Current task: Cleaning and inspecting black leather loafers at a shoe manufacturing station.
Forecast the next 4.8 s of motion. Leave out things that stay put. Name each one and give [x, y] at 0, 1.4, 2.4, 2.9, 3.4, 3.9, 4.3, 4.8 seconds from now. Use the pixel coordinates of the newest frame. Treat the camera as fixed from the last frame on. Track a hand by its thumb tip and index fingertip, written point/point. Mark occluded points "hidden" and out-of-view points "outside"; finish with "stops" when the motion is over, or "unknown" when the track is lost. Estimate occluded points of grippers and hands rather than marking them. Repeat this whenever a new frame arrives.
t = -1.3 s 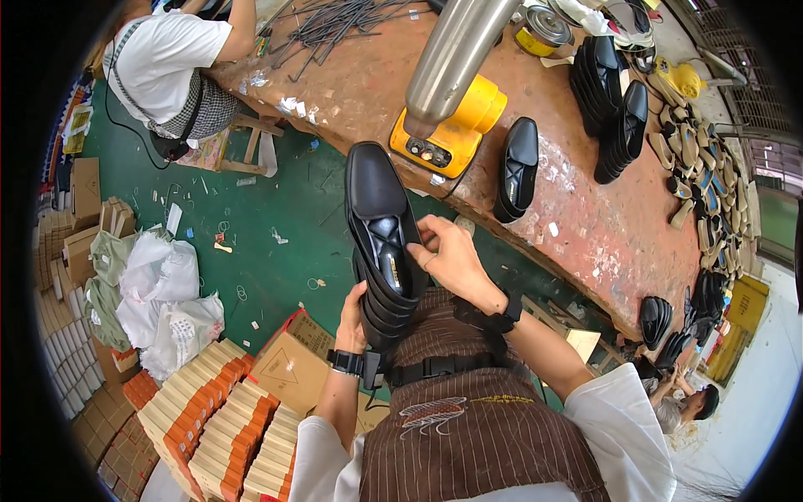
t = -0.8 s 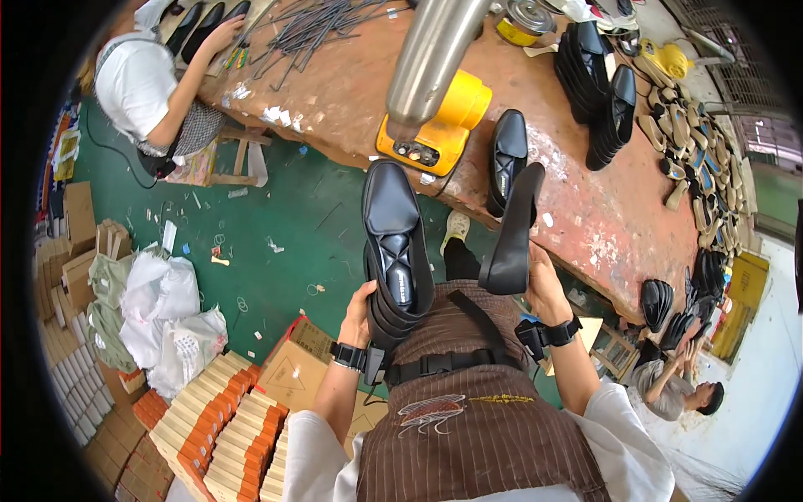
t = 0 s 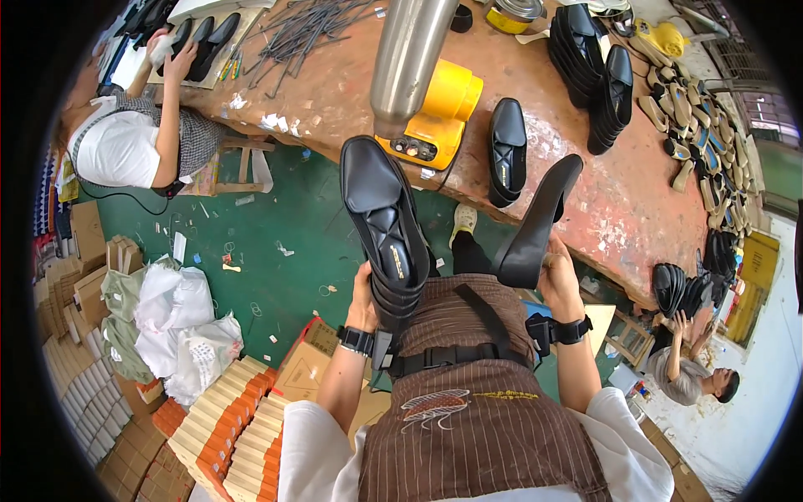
black leather loafer: [537, 226] [583, 228] [593, 209] [501, 220] [602, 229] [607, 237] [608, 227] [519, 216]
black leather loafer: [383, 213] [551, 229] [554, 212] [468, 225] [576, 225] [582, 230] [580, 222] [481, 221]
black leather loafer: [393, 296] [404, 225] [415, 212] [440, 233] [547, 223] [552, 230] [546, 223] [451, 229]
black leather loafer: [393, 310] [400, 305] [402, 259] [418, 242] [408, 228] [387, 216] [377, 207] [428, 237]
black leather loafer: [391, 324] [400, 321] [394, 276] [398, 253] [395, 301] [402, 304] [398, 280] [405, 245]
left hand: [358, 257]/[391, 251] [379, 256]/[400, 252] [395, 251]/[406, 243] [437, 284]/[416, 239] [390, 257]/[409, 241] [362, 243]/[390, 223] [351, 224]/[383, 209] [441, 273]/[420, 229]
right hand: [537, 257]/[534, 220] [563, 242]/[538, 230] [568, 240]/[564, 225] [472, 277]/[476, 229] [572, 246]/[560, 234] [580, 256]/[572, 244] [575, 253]/[574, 237] [485, 272]/[485, 240]

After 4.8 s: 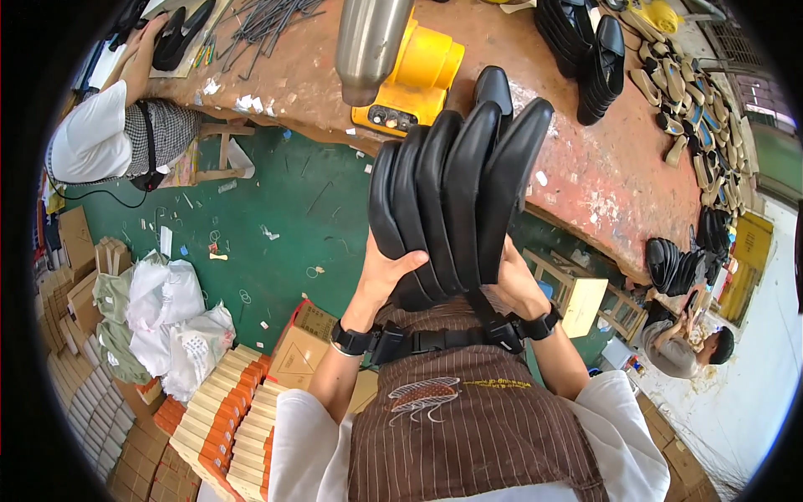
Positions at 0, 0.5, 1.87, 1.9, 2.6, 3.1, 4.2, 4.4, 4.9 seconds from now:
black leather loafer: [506, 188] [595, 199] [487, 180] [487, 179] [409, 166] [376, 168] [404, 182] [327, 223] [353, 192]
black leather loafer: [464, 195] [569, 194] [459, 187] [459, 186] [385, 179] [354, 187] [382, 202] stops
black leather loafer: [433, 205] [540, 189] [435, 199] [436, 198] [364, 193] [336, 208] [365, 219] [377, 220] [401, 220]
black leather loafer: [408, 213] [511, 189] [414, 207] [415, 206] [344, 208] [319, 227] [348, 235] [369, 235] [415, 234]
black leather loafer: [384, 223] [385, 217] [392, 218] [393, 217] [327, 230] [306, 250] [332, 252] [361, 252] [425, 250]
left hand: [423, 252]/[400, 205] [327, 201]/[406, 203] [357, 198]/[389, 199] [355, 201]/[387, 199] [292, 244]/[304, 230] [267, 281]/[290, 257] [315, 243]/[318, 244] [343, 271]/[324, 250] [348, 231]/[375, 228]
right hand: [470, 249]/[469, 215] [558, 220]/[544, 206] [469, 222]/[459, 210] [468, 221]/[458, 210] [400, 208]/[383, 208] [378, 225]/[367, 219] [396, 242]/[396, 208] [383, 283]/[374, 226] [534, 204]/[519, 189]

